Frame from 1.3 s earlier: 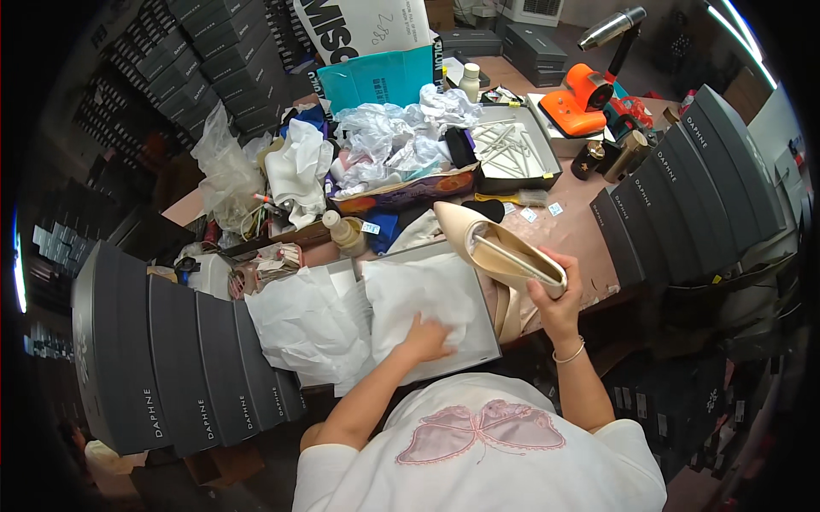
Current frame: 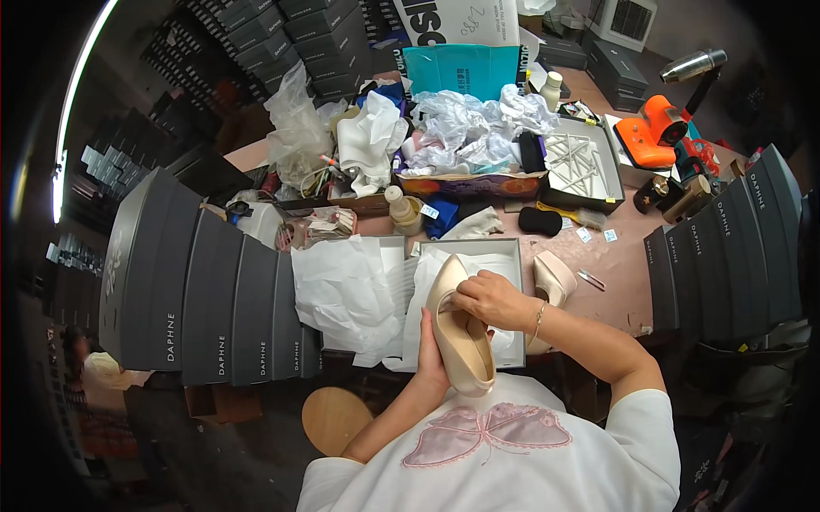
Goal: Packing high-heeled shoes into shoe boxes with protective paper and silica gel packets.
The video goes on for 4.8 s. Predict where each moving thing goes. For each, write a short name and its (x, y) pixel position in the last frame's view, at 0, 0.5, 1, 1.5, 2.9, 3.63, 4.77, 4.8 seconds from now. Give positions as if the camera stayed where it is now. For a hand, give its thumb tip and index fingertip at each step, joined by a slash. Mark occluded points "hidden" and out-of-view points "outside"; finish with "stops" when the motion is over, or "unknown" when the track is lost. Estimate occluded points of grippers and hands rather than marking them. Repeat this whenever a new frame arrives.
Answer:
cream satin high-heeled shoe: (460, 328) (456, 349) (461, 351) (442, 348) (424, 300) (499, 374) (467, 360) (465, 353)
small crumpled white paper wad: hidden hidden hidden (488, 299) hidden (469, 309) stops
left hand: (421, 307)/(467, 299) (421, 327)/(465, 324) (430, 324)/(470, 324) (408, 328)/(452, 326) (423, 334)/(429, 301) (463, 442)/(439, 384) (438, 277)/(454, 294) (437, 276)/(454, 293)
right hand: (468, 310)/(463, 302) (460, 334)/(448, 325) (471, 343)/(465, 335) (485, 314)/(486, 295) (462, 280)/(441, 267) (503, 440)/(455, 418) (448, 349)/(456, 342) (440, 343)/(456, 344)

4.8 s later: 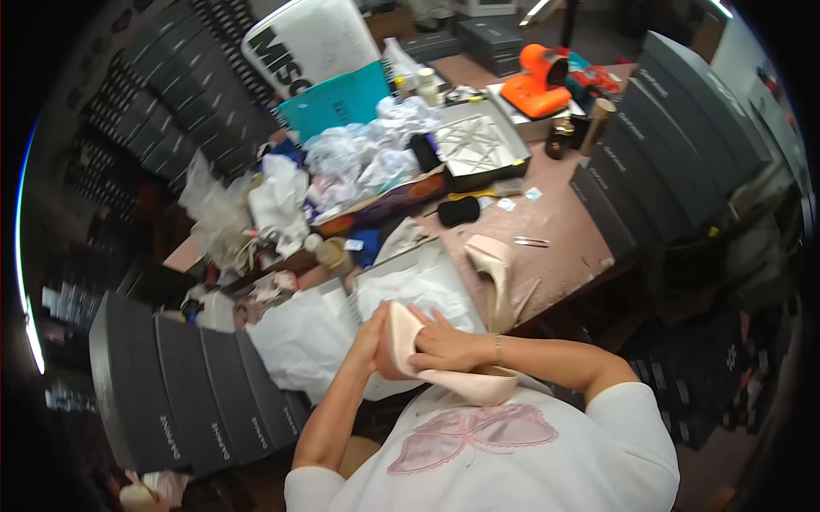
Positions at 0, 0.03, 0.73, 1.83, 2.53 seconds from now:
cream satin high-heeled shoe: (439, 365) (436, 359) (417, 365) (416, 371) (381, 371)
left hand: (382, 300)/(405, 309) (381, 299)/(405, 308) (376, 296)/(400, 306) (372, 306)/(401, 306) (336, 351)/(381, 343)
right hand: (413, 362)/(423, 352) (405, 358)/(424, 354) (396, 349)/(398, 339) (392, 353)/(407, 352) (428, 257)/(428, 258)

